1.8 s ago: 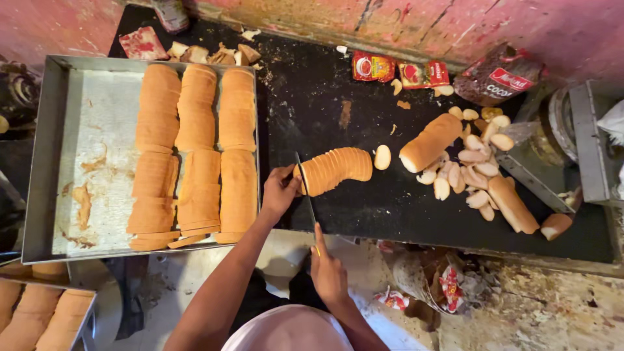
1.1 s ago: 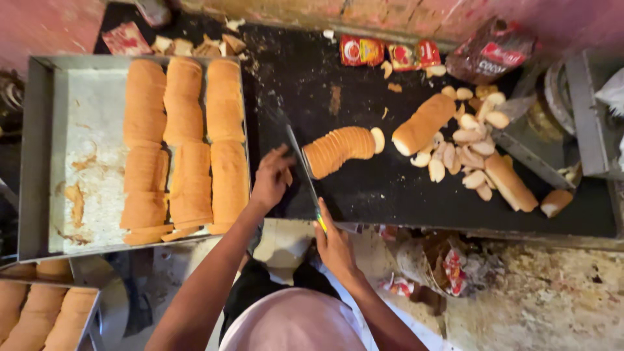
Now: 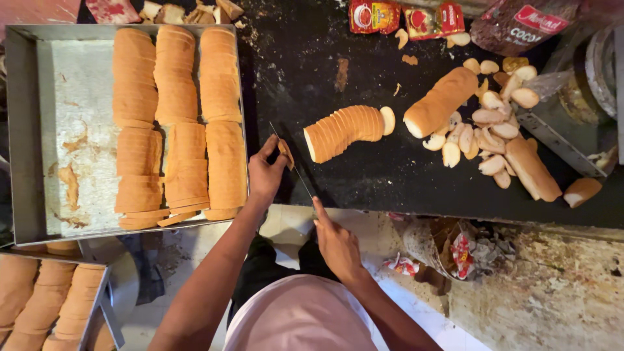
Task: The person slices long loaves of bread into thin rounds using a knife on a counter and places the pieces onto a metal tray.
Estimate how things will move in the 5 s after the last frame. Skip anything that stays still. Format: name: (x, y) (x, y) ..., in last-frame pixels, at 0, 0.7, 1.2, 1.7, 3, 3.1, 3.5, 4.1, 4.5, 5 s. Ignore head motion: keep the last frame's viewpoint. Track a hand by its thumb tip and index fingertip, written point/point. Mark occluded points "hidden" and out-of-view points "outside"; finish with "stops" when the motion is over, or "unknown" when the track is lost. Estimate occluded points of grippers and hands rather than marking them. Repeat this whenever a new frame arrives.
long knife with yellow-green handle: (300, 177) (298, 165) (298, 141) (272, 46) stops
curved sliced bread loaf: (343, 129) (343, 129) (343, 129) (343, 129) (85, 165) (97, 181) (80, 171) (122, 163) stops
small bread heel piece: (285, 153) (283, 148) (262, 141) (273, 151) (257, 146) (256, 146) (256, 146) (354, 135) (418, 133) hidden
left hand: (282, 156)/(274, 136) (280, 156)/(278, 141) (264, 147)/(255, 131) (264, 161)/(272, 158) (119, 199)/(50, 192) (122, 211)/(59, 209) (106, 227)/(67, 193) (318, 184)/(325, 149) (406, 174)/(413, 153) (483, 120)/(486, 77)
right hand: (315, 223)/(318, 195) (305, 215)/(308, 186) (299, 197)/(313, 167) (289, 155)/(303, 133) (90, 141)/(53, 117) (104, 149)/(77, 135) (185, 140)/(167, 121) (350, 141)/(358, 131) (420, 133)/(435, 121) (462, 159)/(478, 142)

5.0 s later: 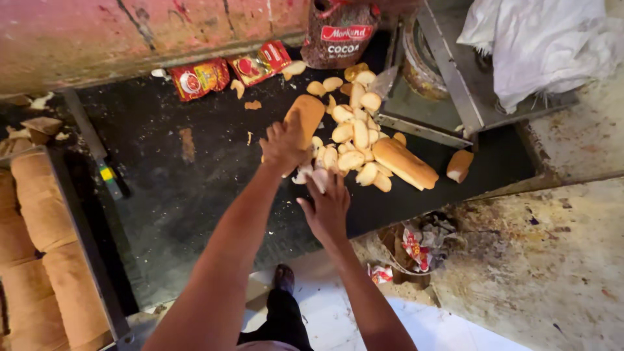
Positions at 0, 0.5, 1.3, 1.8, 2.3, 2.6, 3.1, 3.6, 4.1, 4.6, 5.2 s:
long knife with yellow-green handle: (94, 143) (94, 143) (170, 148) (315, 206) (256, 214) (254, 207) (249, 197) (270, 200) (246, 197) stops
long golden bread loaf: (297, 129) (140, 226) (138, 295) (212, 214) (208, 216) (208, 214) (208, 213) (209, 212) (210, 211) (214, 212) (215, 210)
left hand: (310, 151)/(293, 111) (90, 252)/(137, 228) (32, 340)/(64, 294) (220, 265)/(195, 222) (232, 214)/(214, 189) (239, 201)/(227, 183) (238, 201)/(229, 185) (238, 200)/(228, 183) (232, 201)/(221, 185) (233, 202)/(224, 188) (230, 206)/(218, 190)
right hand: (301, 198)/(307, 176) (197, 190)/(197, 173) (170, 201)/(176, 193) (298, 276)/(314, 258) (265, 267)/(263, 239) (265, 259)/(262, 231) (260, 250)/(258, 223) (274, 261)/(275, 235) (253, 252)/(251, 223) (253, 244)/(250, 217) (252, 259)/(250, 230)

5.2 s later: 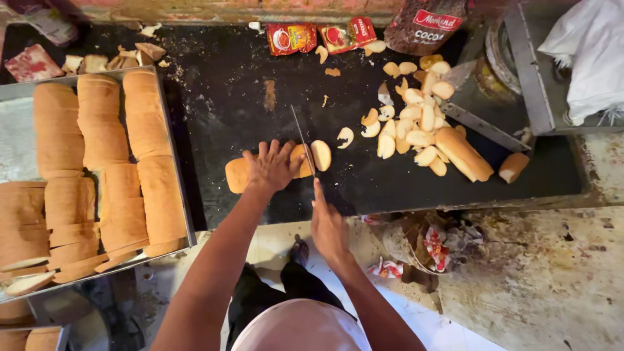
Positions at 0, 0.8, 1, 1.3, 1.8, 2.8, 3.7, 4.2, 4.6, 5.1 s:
long knife with yellow-green handle: (309, 159) (308, 162) (310, 170) (317, 170) (304, 160) (301, 157) (314, 205) (297, 162) (298, 164) (302, 185)
left hand: (302, 158)/(291, 143) (301, 158)/(290, 143) (300, 158)/(289, 144) (300, 161)/(288, 146) (299, 161)/(286, 149) (295, 159)/(283, 145) stops
right hand: (315, 207)/(320, 180) (316, 208)/(319, 182) (317, 218)/(322, 193) (320, 220)/(326, 195) (312, 210)/(316, 182) (307, 205)/(311, 178) (318, 250)/(324, 225) (302, 209)/(307, 182) (306, 214)/(309, 188) (310, 233)/(313, 207)

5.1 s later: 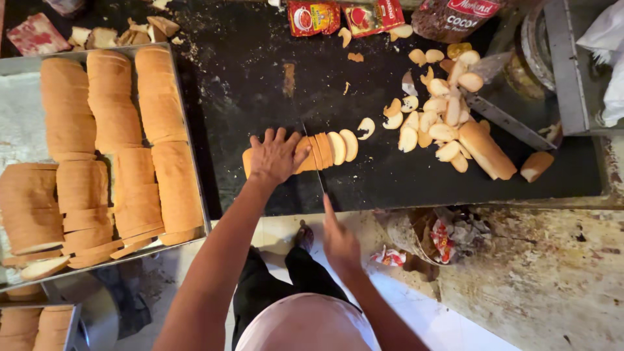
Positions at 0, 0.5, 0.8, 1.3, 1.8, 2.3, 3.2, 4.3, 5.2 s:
long knife with yellow-green handle: (319, 175) (312, 152) (311, 153) (313, 170) (304, 148) (305, 162) (302, 153) (297, 151) (300, 159)
left hand: (308, 149)/(297, 136) (305, 152)/(293, 139) (304, 152)/(293, 138) (303, 151)/(290, 136) (297, 149)/(286, 139) (296, 149)/(287, 138) (295, 152)/(284, 142) (290, 154)/(280, 143) (288, 153)/(278, 140)
right hand: (324, 225)/(328, 199) (314, 200)/(322, 172) (316, 201)/(321, 173) (318, 220)/(323, 192) (306, 195)/(314, 165) (311, 210)/(316, 183) (306, 203)/(314, 175) (297, 200)/(306, 171) (301, 208)/(308, 181)

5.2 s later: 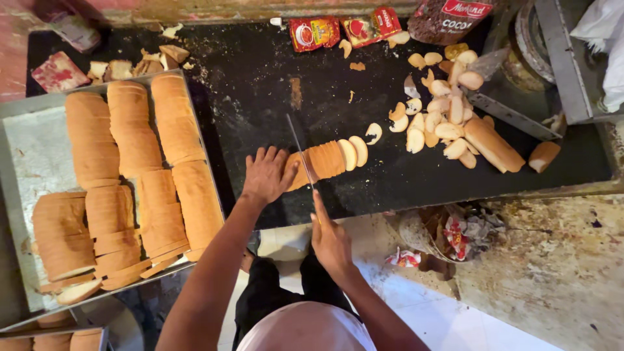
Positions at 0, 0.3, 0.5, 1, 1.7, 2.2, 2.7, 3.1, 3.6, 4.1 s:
long knife with yellow-green handle: (308, 171) (301, 165) (309, 190) (315, 209) (305, 190) (315, 213) (324, 168) (318, 166) (312, 165) (311, 160)
long golden bread loaf: (310, 165) (309, 164) (310, 164) (310, 163) (311, 162) (316, 162) (330, 157) stops
left hand: (296, 165)/(285, 153) (293, 168)/(283, 155) (295, 168)/(284, 154) (294, 164)/(284, 153) (291, 167)/(281, 155) (294, 166)/(286, 156) (309, 157)/(297, 144) (310, 160)/(297, 147) (307, 162)/(295, 149) (302, 162)/(293, 150)
right hand: (313, 218)/(318, 192) (306, 212)/(311, 183) (316, 239)/(320, 213) (320, 249)/(324, 225) (312, 242)/(317, 214) (319, 259)/(325, 232) (329, 213)/(334, 188) (322, 211)/(328, 185) (317, 209)/(323, 182) (315, 206)/(321, 179)

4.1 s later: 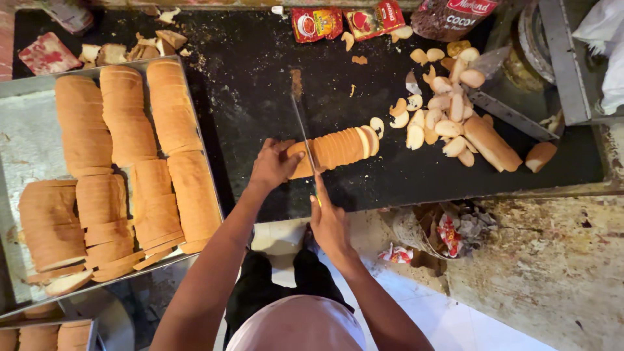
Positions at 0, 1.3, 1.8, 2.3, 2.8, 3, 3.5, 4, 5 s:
long knife with yellow-green handle: (310, 154) (305, 158) (313, 196) (310, 186) (300, 158) (309, 195) (309, 202) (295, 160) (287, 161)
left hand: (301, 156)/(292, 143) (298, 157)/(289, 142) (298, 157)/(290, 142) (296, 159)/(288, 144) (294, 157)/(287, 146) (295, 157)/(286, 145) (295, 156)/(287, 143) (291, 159)/(285, 148) (285, 161)/(286, 153)
right hand: (313, 200)/(320, 173) (308, 204)/(315, 176) (316, 238)/(322, 211) (312, 232)/(320, 207) (302, 207)/(309, 178) (311, 238)/(317, 211) (307, 248)/(317, 222) (297, 208)/(306, 179) (290, 210)/(297, 181)

